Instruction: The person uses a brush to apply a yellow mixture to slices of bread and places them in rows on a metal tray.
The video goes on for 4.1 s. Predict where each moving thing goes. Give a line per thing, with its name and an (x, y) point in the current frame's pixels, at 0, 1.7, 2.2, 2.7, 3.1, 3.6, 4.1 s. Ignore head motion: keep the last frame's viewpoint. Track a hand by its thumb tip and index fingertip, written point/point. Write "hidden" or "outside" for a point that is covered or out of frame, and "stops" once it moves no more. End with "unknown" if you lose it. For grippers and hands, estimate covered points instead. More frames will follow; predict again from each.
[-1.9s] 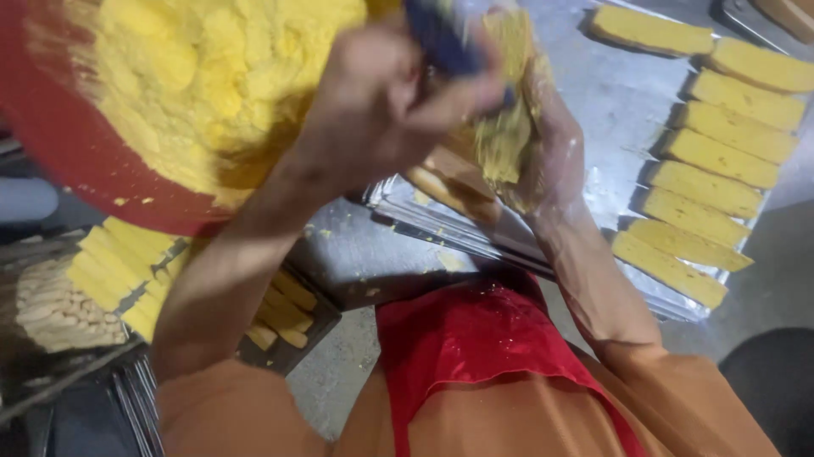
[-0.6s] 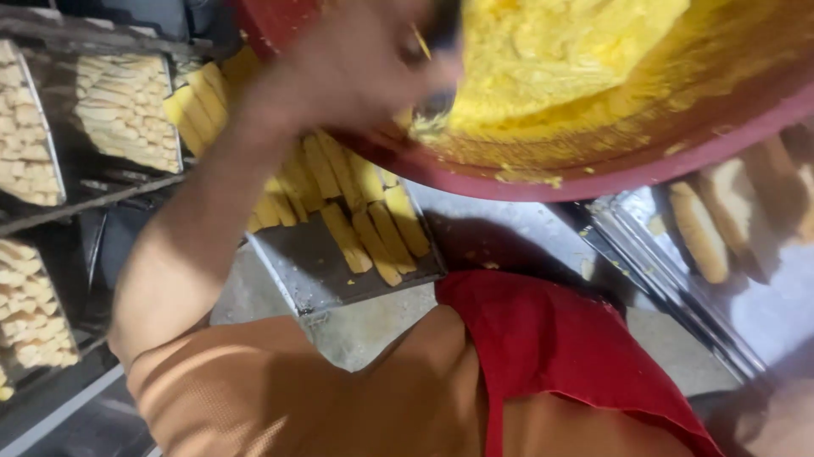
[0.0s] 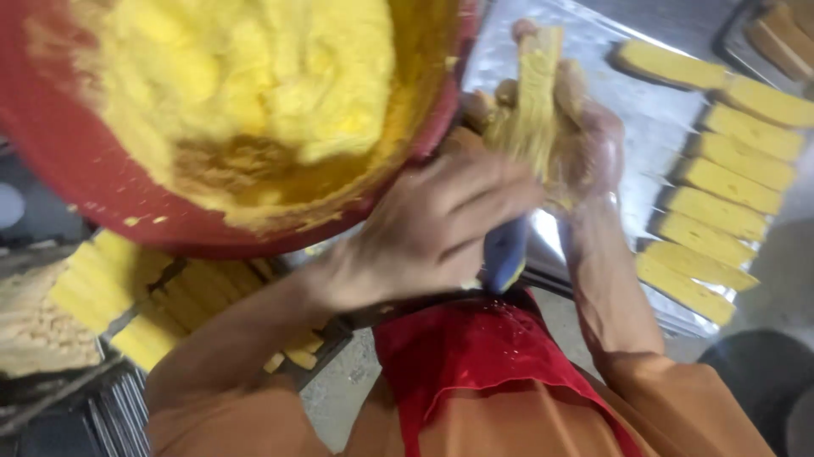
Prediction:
blue-handled brush: (509, 241) (238, 142) (250, 119) (539, 2) (500, 35) (523, 146) (397, 140)
long bread slice: (538, 95) hidden (483, 133) (562, 124) (589, 130) (655, 120) (648, 80)
left hand: (510, 129)/(519, 108) (257, 165)/(242, 161) (276, 128)/(268, 96) (543, 88)/(553, 78) (505, 20)/(515, 18) (545, 159)/(551, 137) (428, 142)/(422, 128)
right hand: (569, 87)/(514, 52) (553, 83)/(513, 73) (557, 78)/(491, 74) (629, 78)/(537, 79) (591, 122)/(564, 82) (661, 102)/(630, 83) (618, 105)/(616, 46)

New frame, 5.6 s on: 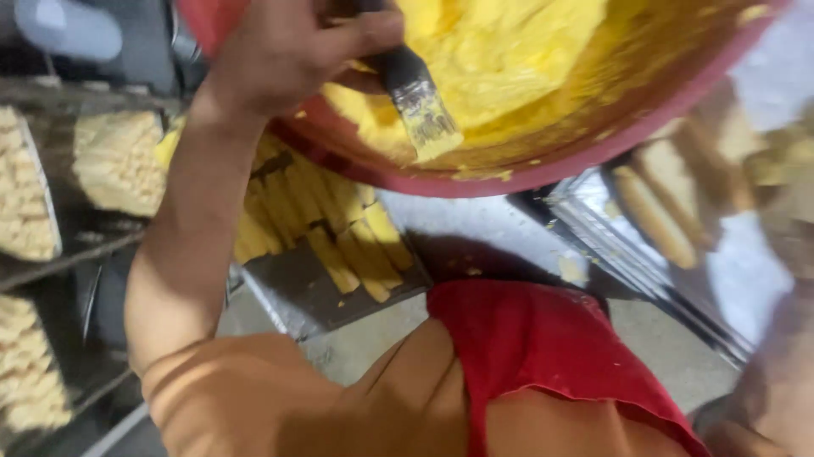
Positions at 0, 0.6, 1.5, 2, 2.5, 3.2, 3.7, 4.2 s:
blue-handled brush: (397, 66) outside outside (785, 73) (449, 70) outside outside outside
long bread slice: hidden outside outside (809, 108) outside outside outside outside
left hand: (402, 18)/(396, 22) outside outside (763, 215)/(786, 197) (451, 86)/(440, 75) outside outside outside
right hand: (797, 124)/(789, 111) outside outside outside/(787, 89) outside/(757, 127) outside outside outside

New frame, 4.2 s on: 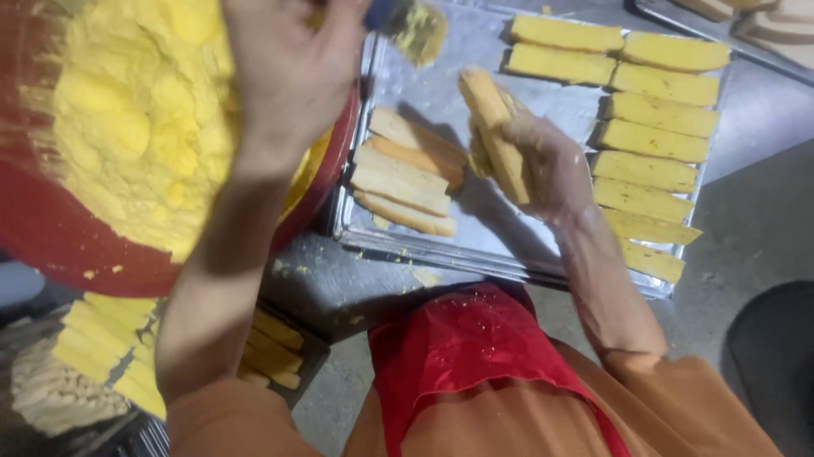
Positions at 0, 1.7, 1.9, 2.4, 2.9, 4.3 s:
blue-handled brush: (385, 13) (134, 231) (148, 177) (340, 115) (392, 162) (139, 251)
long bread slice: (496, 135) hidden (583, 112) stops
long bread slice: (417, 136) (497, 158) (412, 159) (417, 130) (456, 100) (429, 166)
left hand: outside (94, 213)/(105, 207) (168, 179)/(165, 168) (380, 129)/(372, 110) (429, 176)/(428, 168) (106, 237)/(119, 237)
right hand: (514, 125)/(480, 88) (524, 97)/(513, 87) (467, 120)/(437, 115) (456, 90)/(416, 90) (498, 53)/(447, 48) (533, 113)/(486, 114)

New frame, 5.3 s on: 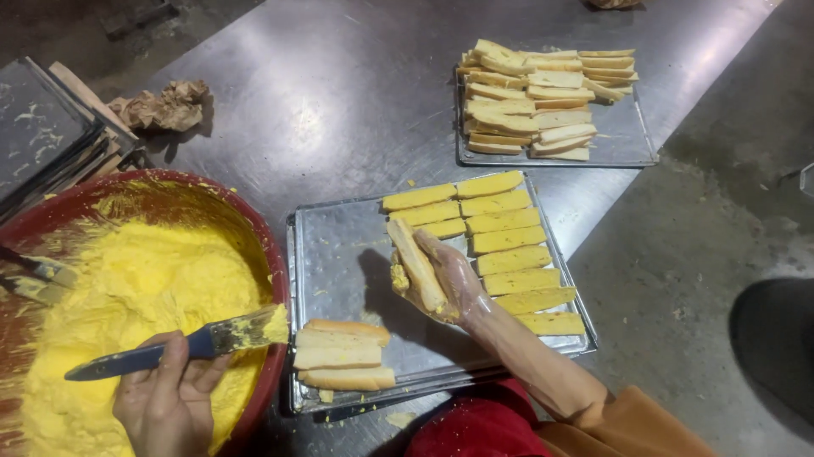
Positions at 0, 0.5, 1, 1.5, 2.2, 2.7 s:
blue-handled brush: (184, 347) (216, 343) (238, 325) (367, 260) (358, 257) hidden
long bread slice: (417, 265) (411, 262) (406, 274) (417, 250) (410, 243) (407, 252)
left hand: (176, 342)/(177, 334) (227, 336)/(221, 323) (246, 318)/(246, 304) (379, 247)/(388, 239) (387, 260)/(395, 259) unknown
right hand: (421, 230)/(396, 240) (414, 228)/(392, 238) (409, 239)/(381, 251) (423, 218)/(396, 230) (422, 207)/(392, 217) (414, 243)/(393, 217)

